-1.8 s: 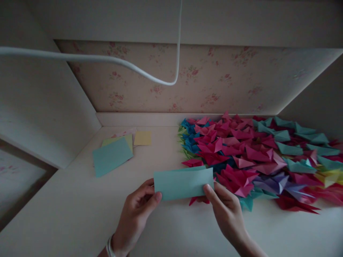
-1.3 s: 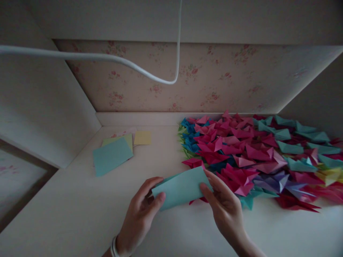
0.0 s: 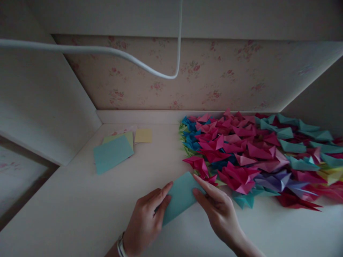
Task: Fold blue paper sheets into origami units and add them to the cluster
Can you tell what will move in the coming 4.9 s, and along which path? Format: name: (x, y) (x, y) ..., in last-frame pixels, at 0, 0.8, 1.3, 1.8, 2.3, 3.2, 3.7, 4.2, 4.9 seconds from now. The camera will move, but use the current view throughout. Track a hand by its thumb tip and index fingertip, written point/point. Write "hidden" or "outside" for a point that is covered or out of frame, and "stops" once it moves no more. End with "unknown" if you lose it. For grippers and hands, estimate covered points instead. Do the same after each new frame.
light blue folded paper sheet: (181, 197) (180, 202) (182, 204) (182, 207) (186, 197) (187, 191) stops
right hand: (194, 191)/(190, 176) (195, 185)/(191, 175) (196, 183)/(191, 177) (195, 186)/(191, 184) (203, 179)/(201, 176) (204, 183)/(199, 193) (198, 189)/(189, 199) (178, 204)/(174, 229) (175, 208)/(171, 226)

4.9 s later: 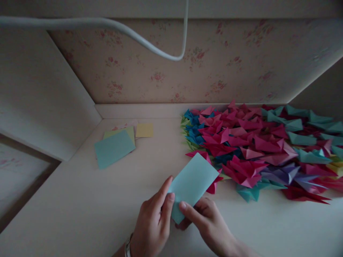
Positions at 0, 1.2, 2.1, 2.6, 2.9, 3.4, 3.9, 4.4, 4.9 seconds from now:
light blue folded paper sheet: (193, 184) (186, 172) (183, 182) (184, 178) (183, 178) (183, 178) (181, 181) (179, 183) (184, 189)
left hand: (172, 195)/(174, 177) (174, 185)/(170, 204) (176, 200)/(181, 201) (175, 192)/(177, 196) (174, 190)/(173, 193) (178, 191)/(179, 182) (181, 192)/(183, 189) (181, 192)/(182, 192) (187, 199)/(185, 198)
right hand: (179, 202)/(176, 220) (222, 173)/(218, 160) (196, 196)/(191, 205) (196, 185)/(195, 191) (194, 184)/(196, 191) (195, 182)/(193, 180) (192, 185)/(191, 183) (192, 186)/(188, 181) (193, 181)/(191, 189)

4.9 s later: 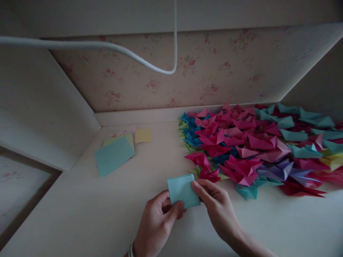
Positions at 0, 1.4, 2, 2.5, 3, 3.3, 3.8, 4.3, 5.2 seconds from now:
light blue folded paper sheet: (183, 191) (190, 198) (184, 190) (179, 185) (178, 186) (183, 191) (185, 180) (188, 184) (174, 182)
left hand: (187, 201)/(185, 201) (188, 203)/(185, 221) (180, 198)/(181, 213) (173, 190)/(174, 209) (173, 190)/(173, 208) (179, 194)/(178, 210) (180, 203)/(180, 187) (181, 203)/(181, 191) (164, 187)/(166, 189)
right hand: (192, 183)/(190, 191) (197, 181)/(198, 194) (181, 197)/(183, 180) (186, 193)/(180, 184) (188, 194)/(185, 178) (194, 186)/(187, 188) (190, 190)/(194, 201) (201, 195)/(199, 170) (186, 205)/(182, 200)

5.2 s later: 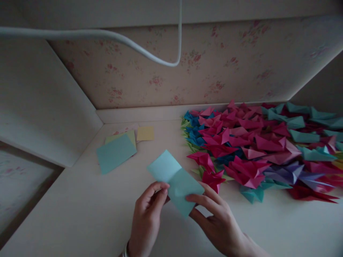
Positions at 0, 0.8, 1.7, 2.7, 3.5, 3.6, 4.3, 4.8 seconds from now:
light blue folded paper sheet: (176, 182) (177, 182) (179, 184) (179, 187) (180, 190) (179, 192) (180, 189) (181, 190)
left hand: (166, 187)/(168, 189) (174, 192)/(176, 185) (180, 199)/(183, 197) (174, 196)/(170, 180) (183, 198)/(185, 212) (185, 200)/(189, 213) (185, 198)/(190, 212) (187, 199)/(192, 214)
right hand: (189, 207)/(185, 201) (191, 206)/(187, 207) (193, 192)/(195, 195) (193, 191)/(196, 194) (194, 189)/(198, 190) (194, 188)/(198, 190) (184, 199)/(187, 221) (192, 190)/(190, 216)

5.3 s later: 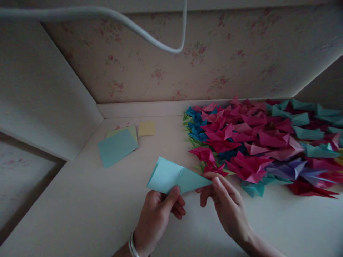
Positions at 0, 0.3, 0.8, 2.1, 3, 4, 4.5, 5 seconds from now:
light blue folded paper sheet: (177, 178) (174, 175) (174, 175) (186, 177) (187, 179) (190, 178) (188, 179) (185, 181)
left hand: (181, 185)/(184, 206) (177, 183)/(179, 196) (174, 183)/(177, 199) (182, 195)/(189, 192) (184, 195)/(188, 193) (178, 194)/(184, 193) (176, 188)/(174, 182) (179, 189)/(179, 182)
right hand: (214, 178)/(203, 177) (201, 179)/(198, 187) (199, 180)/(196, 189) (201, 184)/(198, 194) (203, 182)/(203, 191) (206, 182)/(206, 191) (202, 185)/(206, 184) (199, 188)/(199, 187)

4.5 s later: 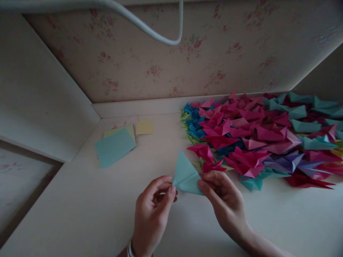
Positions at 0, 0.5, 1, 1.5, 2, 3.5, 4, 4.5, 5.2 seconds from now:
light blue folded paper sheet: (186, 176) (184, 178) (189, 183) (181, 177) (186, 181) (195, 201) (195, 202) (195, 201) (194, 199)
left hand: (174, 186)/(172, 179) (178, 186)/(178, 180) (181, 190)/(183, 188) (175, 183)/(175, 181) (176, 183)/(177, 182) (186, 193)/(189, 195) (185, 193)/(189, 190) (184, 194)/(188, 190) (184, 190)/(187, 188)
right hand: (200, 182)/(205, 180) (197, 185)/(197, 183) (184, 194)/(188, 174) (186, 188)/(184, 179) (199, 179)/(196, 172) (208, 171)/(200, 178) (204, 197)/(193, 191) stops

